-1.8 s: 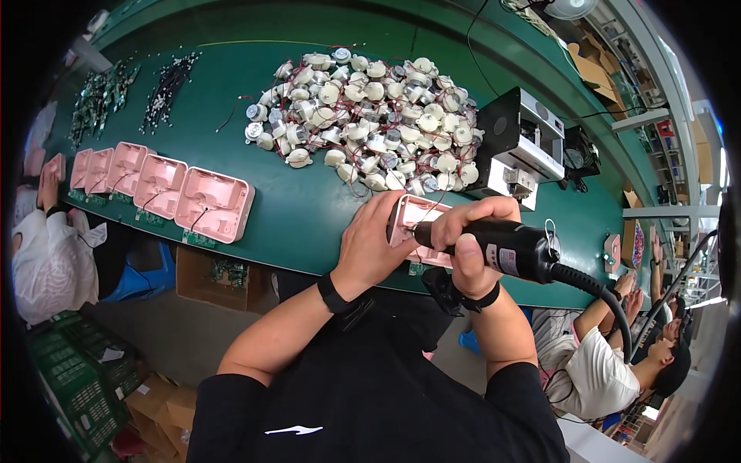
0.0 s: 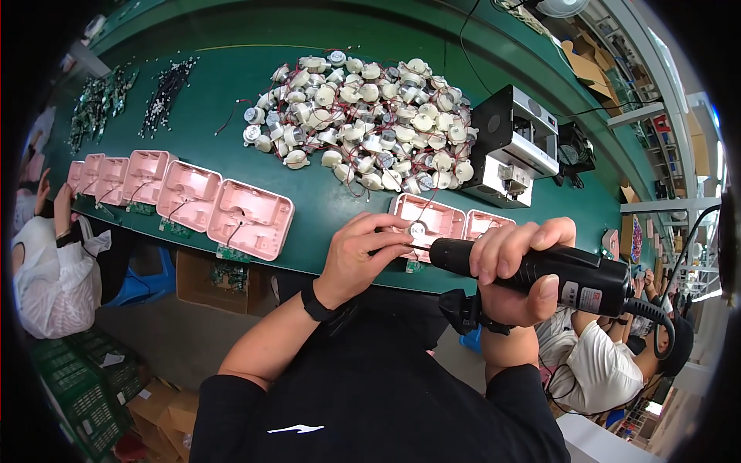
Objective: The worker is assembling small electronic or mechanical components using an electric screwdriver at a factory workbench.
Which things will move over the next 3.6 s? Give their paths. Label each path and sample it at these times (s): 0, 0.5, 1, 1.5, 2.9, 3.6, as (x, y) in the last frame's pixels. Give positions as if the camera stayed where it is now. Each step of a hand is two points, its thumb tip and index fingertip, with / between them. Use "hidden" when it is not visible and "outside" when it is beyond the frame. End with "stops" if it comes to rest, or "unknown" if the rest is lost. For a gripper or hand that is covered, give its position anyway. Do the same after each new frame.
black electric screwdriver: hidden (504, 259) (482, 237) (519, 242) (349, 209) (469, 249)
pink plastic housing: (428, 227) (420, 229) (416, 226) (439, 241) (564, 230) (602, 230)
pink plastic housing: (490, 229) (490, 229) (490, 229) (490, 229) (592, 239) (622, 237)
left hand: (403, 249)/(408, 237) (406, 245)/(397, 202) (409, 247)/(394, 199) (405, 253)/(389, 208) (360, 274)/(348, 270) (394, 302)/(381, 270)

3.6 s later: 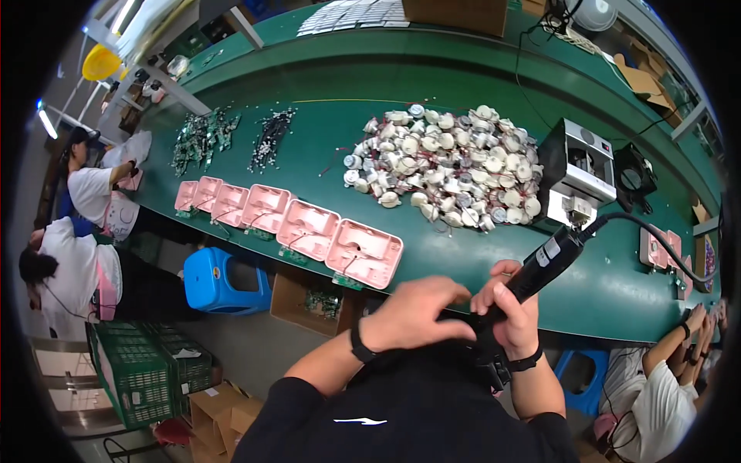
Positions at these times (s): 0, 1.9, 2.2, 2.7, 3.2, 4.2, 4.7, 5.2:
black electric screwdriver: (530, 275) (615, 281) (612, 269) (599, 271) (551, 299) (601, 331) (625, 307) (653, 245)
small white and silver motor: hidden (353, 168) (331, 162) (419, 225) (500, 273) (515, 274) (522, 265) (523, 262)
left hand: (464, 322)/(456, 294) (363, 189)/(366, 170) (349, 175)/(340, 159) (403, 239)/(398, 217) (461, 297)/(465, 265) (490, 285)/(502, 267) (495, 272)/(507, 256) (487, 285)/(498, 261)
right hand: (494, 293)/(488, 266) (617, 255)/(618, 249) (614, 249)/(616, 242) (586, 252)/(600, 245) (527, 320)/(522, 279) (569, 342)/(580, 309) (619, 308)/(626, 282) (648, 220)/(650, 216)

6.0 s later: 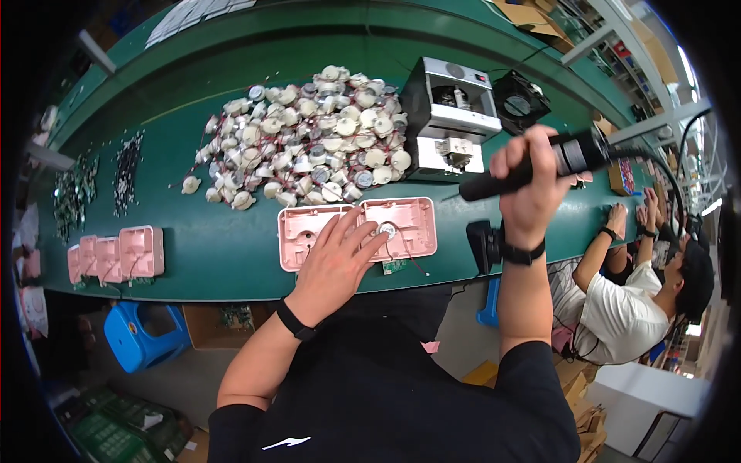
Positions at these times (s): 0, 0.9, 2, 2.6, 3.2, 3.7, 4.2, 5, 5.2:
black electric screwdriver: (538, 164) (468, 209) (548, 211) (460, 219) (454, 208) (532, 198) (558, 160) (562, 195) (556, 223)
small white and silver motor: (386, 230) (386, 230) (404, 225) stops
small white and silver motor: hidden hidden hidden (256, 174) (290, 202) (219, 157) (256, 156) (250, 219) (307, 241)
left hand: (370, 261)/(384, 234) (372, 260)/(386, 235) (282, 185)/(285, 164) (270, 181)/(263, 164) (300, 201)/(287, 190) (230, 154)/(224, 147) (266, 149)/(247, 131) (263, 223)/(266, 201) (302, 250)/(308, 230)
right hand: (533, 136)/(528, 133) (439, 199)/(447, 185) (562, 189)/(546, 173) (426, 213)/(439, 189) (417, 205)/(432, 185) (523, 186)/(520, 165) (558, 133)/(554, 125) (590, 176)/(566, 159) (590, 213)/(560, 184)

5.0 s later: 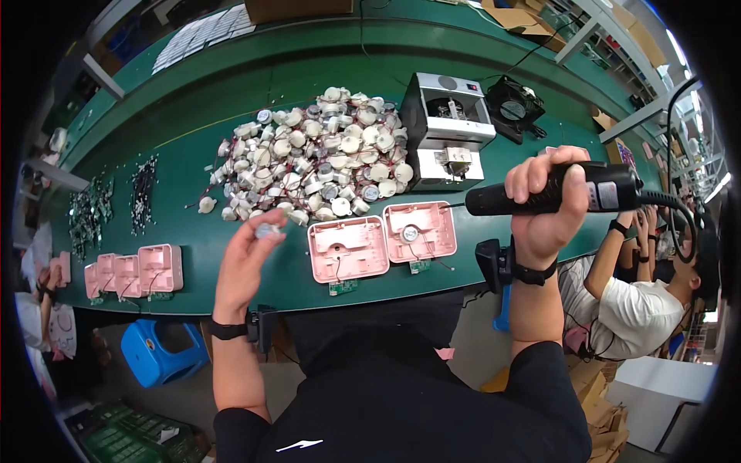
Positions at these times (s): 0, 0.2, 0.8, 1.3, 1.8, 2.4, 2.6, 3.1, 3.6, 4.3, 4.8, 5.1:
black electric screwdriver: (556, 191) (550, 218) (492, 249) (401, 243) (396, 228) (382, 230) (390, 230) (394, 230) (538, 178) (518, 201) (393, 262) (385, 257)
pink plastic housing: (347, 249) (347, 249) (352, 246) (354, 251) (354, 253) (363, 247) (366, 249) (365, 251) (353, 247) (381, 249) stops
small white and silver motor: (267, 233) (322, 252) (340, 251) (344, 253) (345, 248) (346, 242) (347, 244) (347, 250) (342, 251) (372, 253) hidden hidden
left hand: (279, 236)/(282, 216) (318, 261)/(322, 241) (340, 263)/(345, 239) (346, 263)/(346, 239) (344, 256)/(344, 235) (348, 254)/(350, 231) (351, 256)/(354, 228) (352, 262)/(356, 239) (333, 257)/(319, 225) (368, 262)/(340, 227) (373, 264)/(349, 227) (373, 264)/(349, 226)
right hand: (581, 170)/(557, 157) (581, 204)/(551, 181) (491, 255)/(477, 215) (361, 253)/(373, 218) (371, 224)/(369, 215) (358, 225)/(369, 206) (356, 234)/(370, 211) (347, 247)/(359, 229) (521, 155)/(520, 150) (519, 176)/(509, 163) (362, 279)/(377, 235) (357, 271)/(376, 231)

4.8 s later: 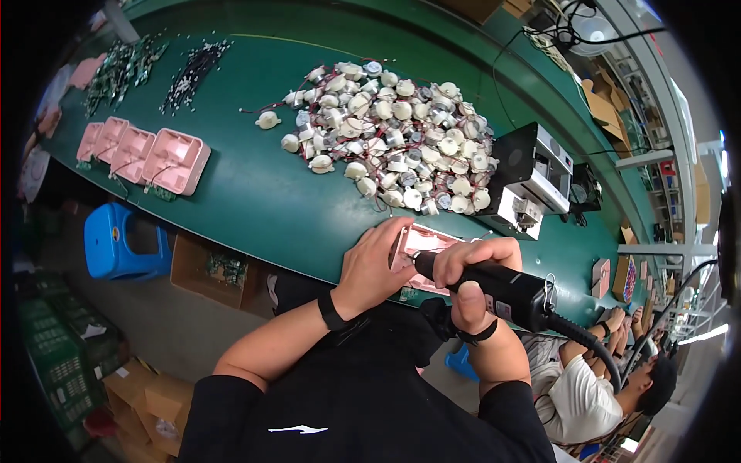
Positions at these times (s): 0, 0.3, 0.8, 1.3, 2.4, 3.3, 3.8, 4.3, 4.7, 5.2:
black electric screwdriver: (492, 287) (483, 278) (478, 270) (401, 251) (344, 185) (508, 290) (534, 296) (557, 285) (555, 284) (552, 297)
pink plastic housing: (491, 267) (491, 267) (491, 267) (491, 267) (577, 275) (612, 269) stops
pink plastic housing: (426, 257) (427, 256) (425, 255) (446, 262) (543, 260) (592, 260) stops
pink plastic housing: (175, 161) (175, 161) (175, 161) (175, 161) (175, 161) (175, 161) (206, 164) (362, 245) (438, 256) (442, 256)
pink plastic housing: (132, 153) (132, 153) (132, 153) (132, 153) (132, 153) (132, 153) (150, 160) (288, 206) (369, 229) (378, 231)
small white and silver motor: (506, 268) (506, 268) (506, 268) (506, 268) (565, 266) hidden hidden hidden hidden hidden
left hand: (410, 265)/(407, 220) (411, 266)/(409, 219) (409, 268)/(407, 220) (409, 290)/(406, 248) (360, 235)/(347, 239) (360, 247)/(350, 220) (176, 166)/(166, 163) (322, 235)/(320, 215) (406, 252)/(405, 229) (264, 126)/(261, 111)
right hand: (466, 292)/(476, 253) (459, 281)/(472, 247) (447, 271)/(464, 240) (393, 270)/(420, 234) (553, 272)/(553, 275) (512, 285)/(507, 263) (541, 293)/(535, 269) (561, 274)/(567, 263) (559, 273)/(564, 263) (554, 283)/(561, 277)

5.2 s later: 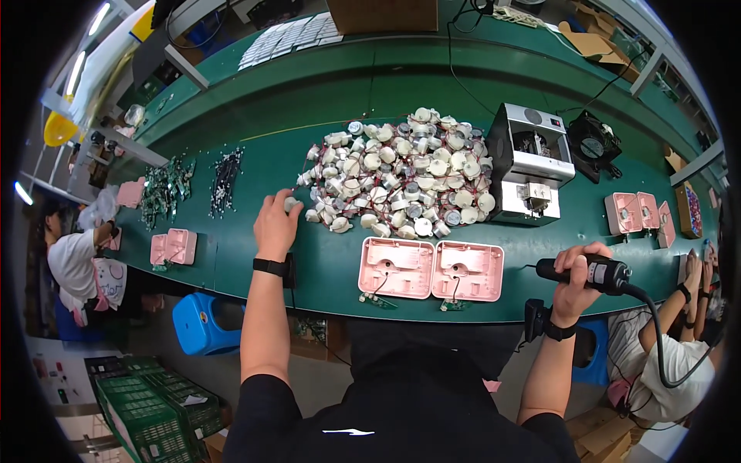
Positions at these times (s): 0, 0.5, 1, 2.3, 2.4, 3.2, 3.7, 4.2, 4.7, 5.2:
black electric screwdriver: (585, 273) (579, 247) (583, 250) (582, 270) (581, 270) (619, 197) (573, 257) (527, 259) (526, 239) (523, 247)
small white and silver motor: (289, 205) (289, 239) (323, 254) (458, 270) stops
left hand: (292, 207)/(285, 196) (280, 233)/(293, 228) (316, 241)/(334, 239) (456, 279)/(460, 260) (456, 279)/(460, 260) (456, 279)/(460, 256) (455, 273)/(455, 255) (456, 274)/(457, 256) (449, 285)/(448, 267) (448, 305)/(452, 288)
right hand: (581, 258)/(589, 248) (566, 230)/(576, 223) (574, 232)/(582, 224) (560, 255)/(577, 243) (559, 255)/(576, 244) (613, 171)/(613, 163) (565, 241)/(568, 224) (500, 251)/(514, 233) (494, 234)/(506, 215) (487, 245)/(503, 222)

